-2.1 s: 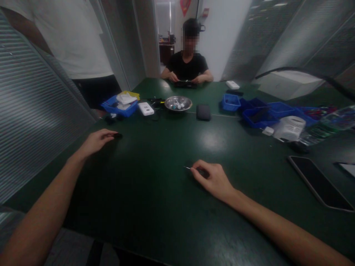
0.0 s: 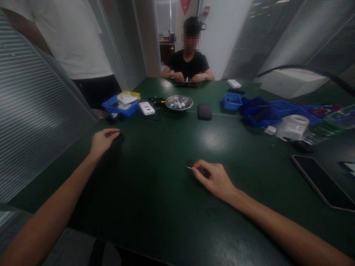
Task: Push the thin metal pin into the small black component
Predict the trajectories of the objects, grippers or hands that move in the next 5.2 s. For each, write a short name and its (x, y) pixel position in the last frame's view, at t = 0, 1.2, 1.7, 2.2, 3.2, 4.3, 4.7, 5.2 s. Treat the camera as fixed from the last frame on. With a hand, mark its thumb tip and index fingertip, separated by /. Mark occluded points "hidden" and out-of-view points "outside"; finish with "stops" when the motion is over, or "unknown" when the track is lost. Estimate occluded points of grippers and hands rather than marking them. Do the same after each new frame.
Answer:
small round black component: (120, 134) (120, 135) (144, 148) (180, 168) (178, 167) (151, 143) (125, 133) (126, 133)
left hand: (119, 134)/(118, 131) (118, 134)/(117, 131) (143, 146)/(148, 143) (179, 172)/(182, 170) (181, 173)/(187, 163) (148, 145)/(153, 138) (124, 135)/(124, 128) (117, 132)/(116, 131)

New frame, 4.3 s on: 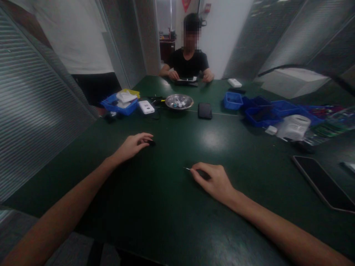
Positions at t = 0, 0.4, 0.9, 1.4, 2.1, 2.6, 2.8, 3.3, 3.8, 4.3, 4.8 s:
small round black component: (151, 143) (124, 132) (125, 132) (125, 132) (125, 132) (125, 132) (126, 132) (128, 130) (182, 167) stops
left hand: (147, 145)/(153, 137) (123, 134)/(122, 127) (116, 131)/(115, 131) (123, 130)/(123, 127) (124, 132)/(125, 129) (126, 132)/(124, 129) (125, 131)/(124, 128) (127, 132)/(129, 131) (180, 170)/(181, 170) (180, 172)/(184, 168) (182, 172)/(185, 169)

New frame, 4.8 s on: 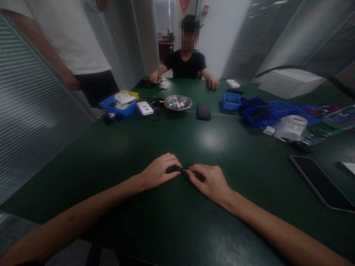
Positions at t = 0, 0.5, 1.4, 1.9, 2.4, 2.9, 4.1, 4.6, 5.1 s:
small round black component: (179, 169) (178, 169) (181, 169) (181, 166) (174, 161) (131, 133) stops
thin metal pin: (185, 170) (182, 171) (184, 169) (190, 163) (192, 159) (191, 162) stops
left hand: (181, 174)/(184, 171) (181, 175)/(184, 171) (181, 173)/(191, 161) (179, 173)/(180, 144) (172, 166)/(178, 162) (129, 134)/(132, 129) (129, 131)/(128, 129) (130, 132)/(130, 128) (130, 134)/(130, 130)
right hand: (189, 173)/(188, 175) (187, 173)/(187, 175) (188, 172)/(186, 173) (194, 166)/(192, 169) (197, 163)/(195, 166) (197, 165)/(194, 168) stops

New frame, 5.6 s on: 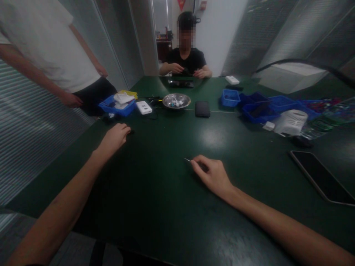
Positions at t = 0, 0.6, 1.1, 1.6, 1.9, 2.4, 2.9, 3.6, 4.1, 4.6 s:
small round black component: (131, 132) (132, 131) (132, 131) (182, 168) (180, 167) (180, 169) (178, 168) (131, 135) (121, 131) (121, 131)
thin metal pin: (188, 160) (188, 160) (188, 160) (188, 161) (189, 164) (187, 171) (182, 169) (187, 166) stops
left hand: (128, 135)/(132, 134) (131, 134)/(133, 133) (131, 134)/(134, 131) (180, 174)/(185, 174) (179, 174)/(182, 165) (179, 173)/(183, 170) (179, 173)/(182, 169) (130, 137)/(132, 133) (116, 136)/(112, 135) (113, 129)/(112, 126)
right hand: (193, 163)/(191, 166) (193, 163)/(191, 166) (194, 163)/(191, 166) (193, 164)/(191, 167) (193, 167)/(192, 170) (192, 174)/(191, 175) (187, 171)/(186, 173) (192, 168)/(189, 170) stops

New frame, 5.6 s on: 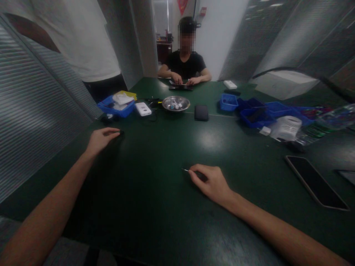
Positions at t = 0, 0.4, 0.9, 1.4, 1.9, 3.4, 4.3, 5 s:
small round black component: (120, 133) (120, 133) (120, 133) (120, 134) (140, 138) (177, 170) (178, 170) (182, 163)
thin metal pin: (186, 170) (186, 171) (186, 172) (186, 172) (186, 170) (181, 171) (184, 168) (194, 158)
left hand: (120, 134)/(118, 131) (121, 134)/(119, 130) (121, 133)/(118, 130) (118, 133)/(118, 130) (138, 141)/(142, 138) (179, 176)/(182, 172) (178, 177)/(183, 167) (180, 169)/(184, 166)
right hand: (191, 173)/(189, 175) (191, 174)/(189, 175) (191, 174)/(188, 175) (191, 175)/(188, 176) (191, 173)/(188, 175) (185, 173)/(184, 175) (187, 170)/(185, 172) (198, 161)/(196, 165)

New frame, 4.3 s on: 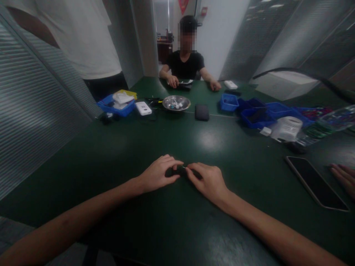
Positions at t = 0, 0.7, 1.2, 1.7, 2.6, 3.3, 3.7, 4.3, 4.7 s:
small round black component: (179, 170) (183, 163) (133, 143) (126, 138) (125, 139) (125, 139) (125, 138) (171, 170) (176, 174)
thin metal pin: (185, 168) (196, 158) (195, 159) (194, 160) (193, 161) (192, 160) (192, 160) (184, 173) (182, 176)
left hand: (179, 177)/(184, 167) (181, 169)/(185, 166) (132, 149)/(135, 142) (121, 138)/(123, 134) (120, 137)/(118, 132) (124, 139)/(123, 136) (126, 140)/(125, 136) (172, 174)/(174, 170) (177, 179)/(180, 173)
right hand: (188, 170)/(186, 172) (200, 161)/(197, 165) (200, 162)/(196, 165) (199, 162)/(195, 166) (198, 163)/(194, 166) (198, 163)/(194, 166) (197, 163)/(193, 167) (189, 175)/(188, 175) (187, 178)/(188, 179)

